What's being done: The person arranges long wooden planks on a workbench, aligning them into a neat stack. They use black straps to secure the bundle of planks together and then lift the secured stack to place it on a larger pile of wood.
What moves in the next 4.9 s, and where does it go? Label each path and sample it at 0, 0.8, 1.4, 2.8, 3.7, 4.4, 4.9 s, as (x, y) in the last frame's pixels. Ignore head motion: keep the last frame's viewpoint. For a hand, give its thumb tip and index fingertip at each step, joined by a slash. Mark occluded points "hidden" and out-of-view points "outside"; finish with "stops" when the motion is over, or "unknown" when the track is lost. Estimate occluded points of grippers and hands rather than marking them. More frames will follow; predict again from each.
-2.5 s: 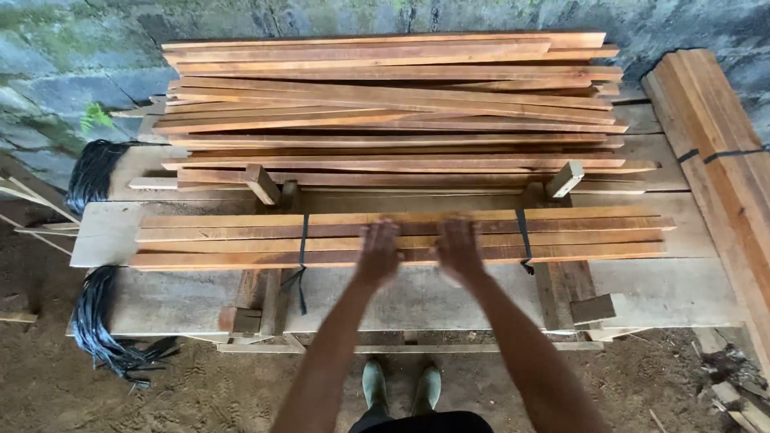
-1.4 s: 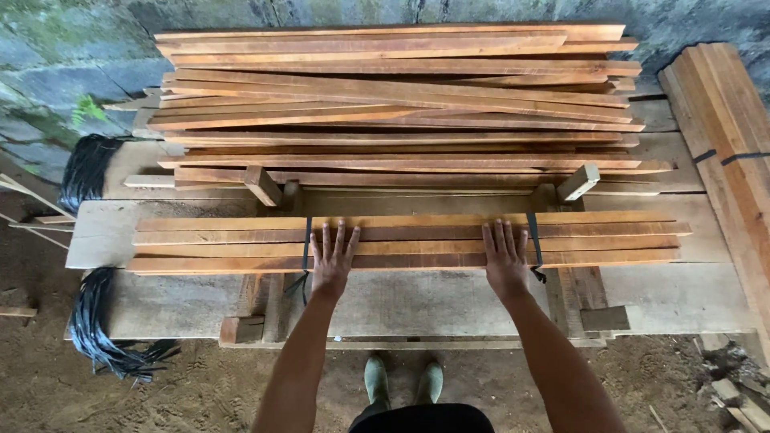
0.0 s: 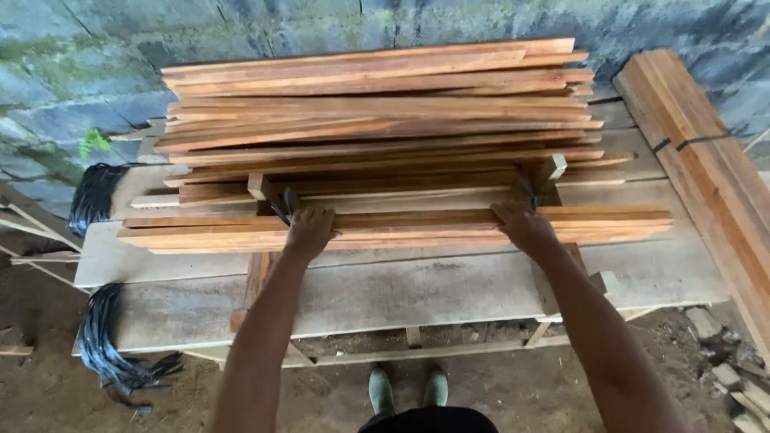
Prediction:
left hand: (340, 235)/(330, 209) (343, 251)/(337, 219) (360, 257)/(354, 218) (377, 252)/(370, 220) (377, 254)/(370, 219) (369, 238)/(359, 215) (370, 239)/(359, 218)
right hand: (496, 231)/(494, 205) (482, 250)/(485, 212) (454, 249)/(458, 222) (437, 249)/(460, 225) (444, 249)/(458, 217) (449, 239)/(461, 211) (449, 239)/(461, 210)

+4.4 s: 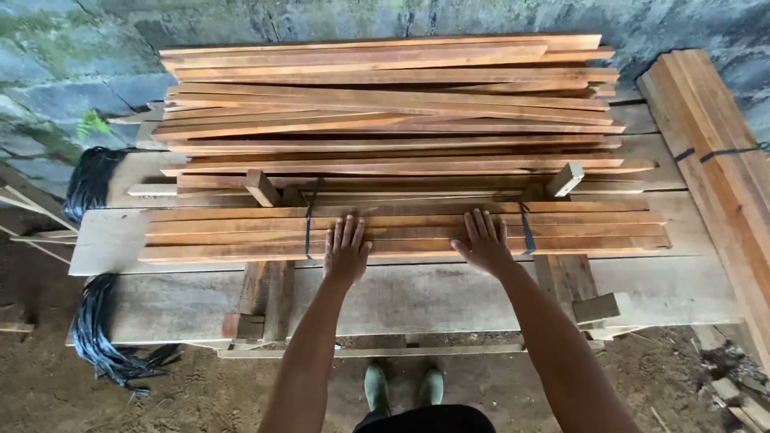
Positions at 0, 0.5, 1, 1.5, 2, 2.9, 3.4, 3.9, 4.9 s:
strapped bundle of wooden planks: (407, 231) (407, 232) (407, 228) (397, 224) (400, 230) (403, 233) (399, 223) (417, 207) (698, 338)
left hand: (370, 241)/(360, 217) (371, 243)/(360, 221) (368, 242)/(358, 218) (379, 254)/(376, 242) (341, 248)/(347, 256) (339, 241)/(340, 250) (333, 236)/(346, 239) (327, 212)/(341, 210) (609, 259)/(598, 248)
right hand: (453, 243)/(467, 212) (454, 242)/(467, 211) (449, 236)/(464, 208) (443, 229)/(463, 214) (415, 201)/(441, 212) (409, 207)/(448, 219) (417, 198)/(458, 208) (470, 206)/(531, 218) outside

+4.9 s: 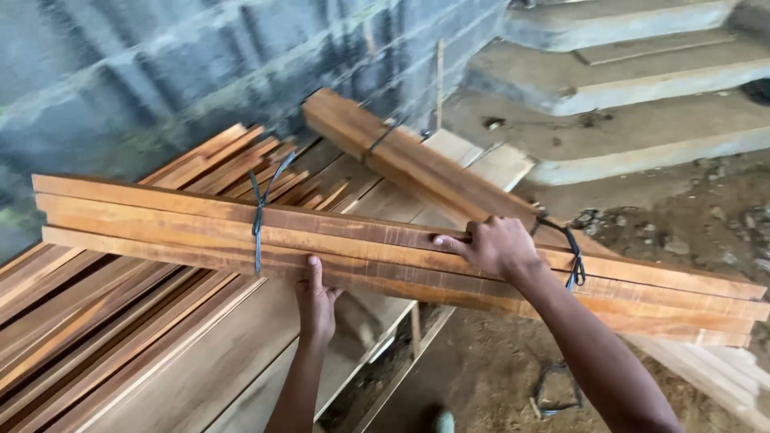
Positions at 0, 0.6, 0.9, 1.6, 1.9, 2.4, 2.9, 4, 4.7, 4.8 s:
strapped bundle of wooden planks: (391, 259) (446, 195) (441, 177) (460, 173) (451, 178) (442, 173) (446, 173) (459, 165) (463, 175) (463, 175)
left hand: (311, 258)/(320, 251) (374, 187)/(370, 190) (377, 166)/(374, 174) (400, 143)/(397, 154) (391, 164)/(376, 169) (409, 176)/(387, 177) (402, 175)/(397, 176) (380, 159)/(376, 155) (348, 219)/(338, 211) (350, 228)/(341, 218)
right hand: (440, 239)/(476, 247) (482, 180)/(508, 209) (472, 167)/(497, 198) (486, 159)/(499, 190) (462, 167)/(476, 162) (439, 200)/(441, 156) (437, 197)/(436, 152) (427, 168)/(433, 144) (392, 217)/(390, 185) (395, 228)/(392, 196)

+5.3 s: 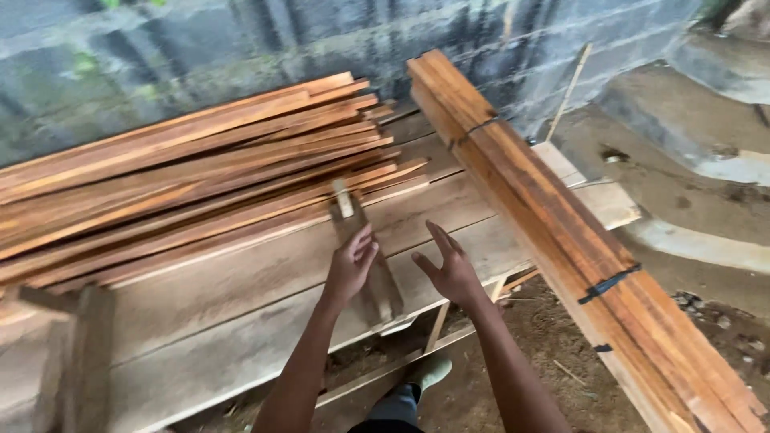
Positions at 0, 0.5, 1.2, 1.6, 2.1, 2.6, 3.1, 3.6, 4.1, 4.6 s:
left hand: (374, 245)/(368, 224) (263, 293)/(253, 270) (152, 286)/(152, 265) (147, 275)/(151, 259) (167, 267)/(166, 251) (168, 265)/(163, 252) (143, 245)/(142, 233) (130, 217)/(132, 207) (107, 135)/(101, 124) (121, 120)/(89, 103)
right hand: (414, 257)/(429, 221) (347, 277)/(351, 234) (250, 241)/(261, 212) (259, 259)/(271, 238) (273, 228)/(283, 203) (279, 212)/(290, 191) (277, 201)/(290, 185) (261, 186)/(272, 171) (228, 105)/(238, 90) (221, 93)/(234, 64)

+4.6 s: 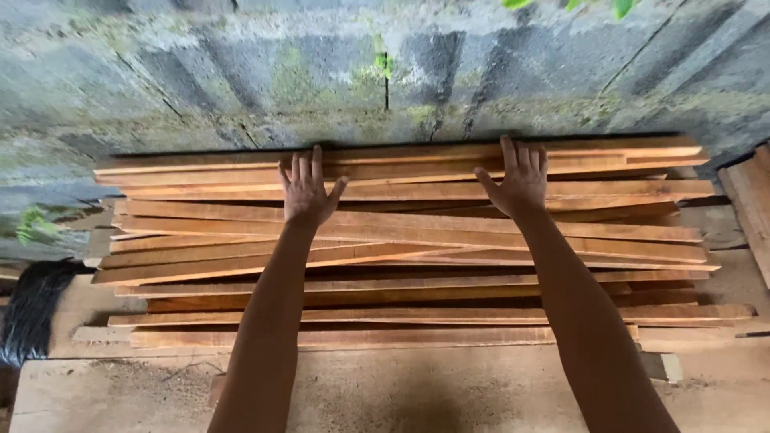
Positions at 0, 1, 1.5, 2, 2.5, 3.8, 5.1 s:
long orange wooden plank: (403, 167) (406, 169) (401, 178) (402, 225) (404, 279) (437, 350) (432, 337)
long reddish wooden plank: (399, 155) (400, 156) (396, 169) (394, 208) (396, 258) (405, 320) (409, 316)
shorter pale wooden plank: (371, 174) (358, 226) (358, 226) (358, 226) hidden hidden hidden
left hand: (345, 178)/(314, 147) (325, 176)/(305, 151) (321, 168)/(304, 158) (318, 206)/(299, 204) (322, 262)/(304, 250) (349, 375)/(322, 335) (337, 369)/(318, 333)
right hand: (477, 170)/(506, 134) (479, 163)/(493, 137) (469, 158)/(489, 143) (467, 208)/(487, 197) (473, 270)/(494, 249) (481, 376)/(510, 321) (498, 353)/(504, 314)

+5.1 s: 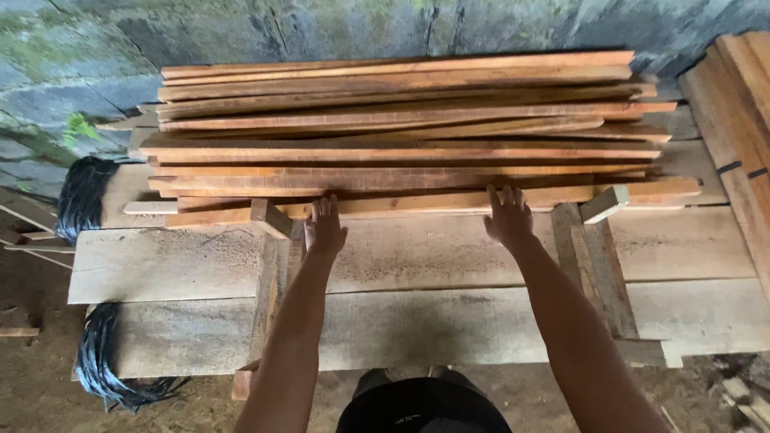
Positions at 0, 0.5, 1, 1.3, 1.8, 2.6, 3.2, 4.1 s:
long orange wooden plank: (427, 202) (431, 207) (430, 188) (435, 194) (434, 208) (443, 255) (441, 268) (434, 263)
left hand: (346, 227)/(331, 194) (336, 221)/(334, 201) (325, 199)/(319, 177) (311, 196)/(308, 182) (339, 220)/(314, 194) (353, 265)/(338, 238) (354, 275)/(345, 254) (353, 272)/(342, 251)
right hand: (483, 219)/(491, 186) (487, 217)/(496, 189) (514, 183)/(513, 165) (520, 188)/(525, 170) (518, 218)/(534, 188) (516, 261)/(524, 243) (497, 279)/(502, 258) (484, 272)/(496, 248)

